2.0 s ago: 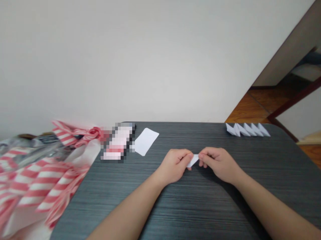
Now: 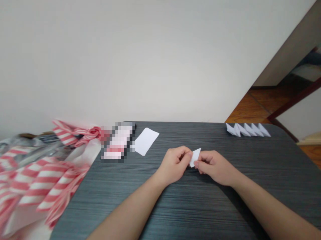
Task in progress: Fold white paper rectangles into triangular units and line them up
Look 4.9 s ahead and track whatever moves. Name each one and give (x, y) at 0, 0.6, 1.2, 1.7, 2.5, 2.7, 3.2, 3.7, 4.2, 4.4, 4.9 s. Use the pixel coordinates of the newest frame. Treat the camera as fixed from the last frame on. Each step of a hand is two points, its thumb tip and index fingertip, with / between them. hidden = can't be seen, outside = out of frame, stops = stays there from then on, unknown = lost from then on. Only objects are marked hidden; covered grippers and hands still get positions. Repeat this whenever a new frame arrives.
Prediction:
folded white paper: (195, 157) (193, 157) (196, 158) (195, 156) (194, 156) (194, 156) (197, 159) (200, 165) (200, 166) (198, 163) (195, 160)
left hand: (192, 153)/(191, 163) (192, 153)/(191, 162) (196, 156)/(196, 159) (196, 155)/(194, 154) (196, 155)/(191, 155) (195, 155)/(187, 158) (196, 157)/(195, 162) (196, 158)/(195, 167) (198, 160)/(194, 169) (197, 158)/(192, 167) (195, 157)/(190, 164)
right hand: (195, 164)/(200, 172) (195, 159)/(199, 166) (198, 155)/(197, 159) (198, 155)/(193, 156) (198, 155)/(193, 157) (198, 155)/(199, 157) (199, 156)/(202, 161) (198, 156)/(200, 162) (197, 156)/(199, 163) (197, 156)/(199, 163) (196, 159)/(199, 167)

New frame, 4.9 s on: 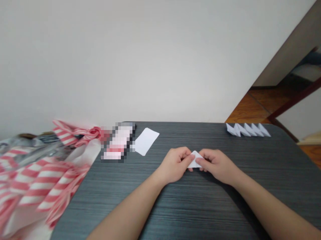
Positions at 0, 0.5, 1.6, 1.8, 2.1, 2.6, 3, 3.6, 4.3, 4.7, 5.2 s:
right hand: (196, 159)/(199, 167) (195, 162)/(200, 171) (199, 166)/(198, 161) (199, 166)/(198, 164) (200, 162)/(199, 165) (201, 157)/(201, 160) (200, 157)/(198, 154) (198, 158)/(203, 168) (198, 157)/(202, 166) (198, 157)/(203, 165) (200, 156)/(204, 165)

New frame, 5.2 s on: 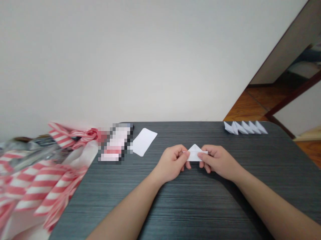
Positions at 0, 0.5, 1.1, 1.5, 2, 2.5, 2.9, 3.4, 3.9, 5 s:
folded white paper: (195, 154) (195, 152) (195, 151) (196, 158) (196, 161) (196, 163) (195, 158) (192, 154) (191, 155) (193, 152)
left hand: (190, 153)/(188, 161) (189, 149)/(187, 157) (188, 149)/(187, 156) (190, 153)/(189, 160) (193, 159)/(194, 161) (191, 153)/(193, 162) (190, 153)/(190, 157) (190, 151)/(190, 156) (191, 152)/(191, 159) (192, 154)/(193, 164)
right hand: (197, 155)/(202, 164) (199, 153)/(203, 163) (200, 151)/(207, 161) (206, 148)/(201, 150) (200, 156)/(197, 159) (199, 155)/(194, 158) (198, 156)/(195, 150) (197, 163)/(193, 157) (197, 162)/(193, 162) (197, 155)/(198, 158)

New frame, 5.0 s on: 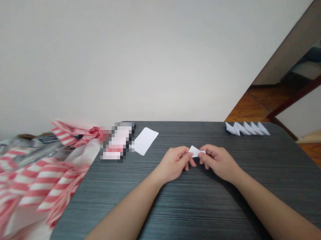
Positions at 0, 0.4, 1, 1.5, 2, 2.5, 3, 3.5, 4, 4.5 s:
left hand: (194, 154)/(194, 164) (195, 155)/(194, 164) (194, 153)/(193, 163) (191, 151)/(192, 159) (190, 149)/(191, 155) (194, 154)/(192, 162) (193, 153)/(192, 153) (193, 156)/(196, 158) (195, 157)/(198, 160) (192, 153)/(196, 156)

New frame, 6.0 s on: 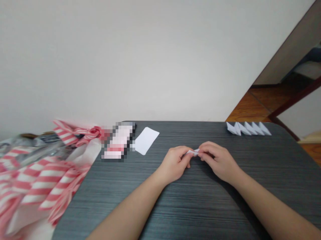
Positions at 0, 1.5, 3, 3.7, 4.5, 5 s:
right hand: (200, 154)/(198, 157) (202, 150)/(202, 154) (199, 154)/(198, 158) (202, 156)/(195, 158) (201, 151)/(198, 157) (199, 156)/(202, 165)

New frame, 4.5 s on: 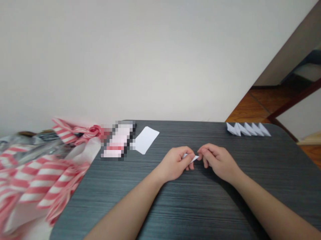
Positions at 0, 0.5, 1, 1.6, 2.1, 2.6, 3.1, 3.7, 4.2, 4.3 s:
folded white paper: (193, 157) (193, 158) (193, 158) (194, 158) (194, 159) (201, 161) (197, 153) stops
left hand: (196, 156)/(195, 163) (195, 156)/(195, 162) (194, 156)/(194, 162) (195, 155)/(195, 160) (189, 148)/(195, 150) (195, 159)/(197, 162) (193, 156)/(193, 160) (194, 155)/(198, 152) (195, 157)/(196, 157) (195, 155)/(197, 158)
right hand: (201, 151)/(198, 157) (199, 156)/(202, 164) (199, 157)/(203, 165) (199, 157)/(202, 165) (202, 154)/(203, 161) (200, 158)/(200, 165) (203, 152)/(203, 155) (204, 151)/(203, 151) (204, 152)/(201, 154) (203, 152)/(200, 153)

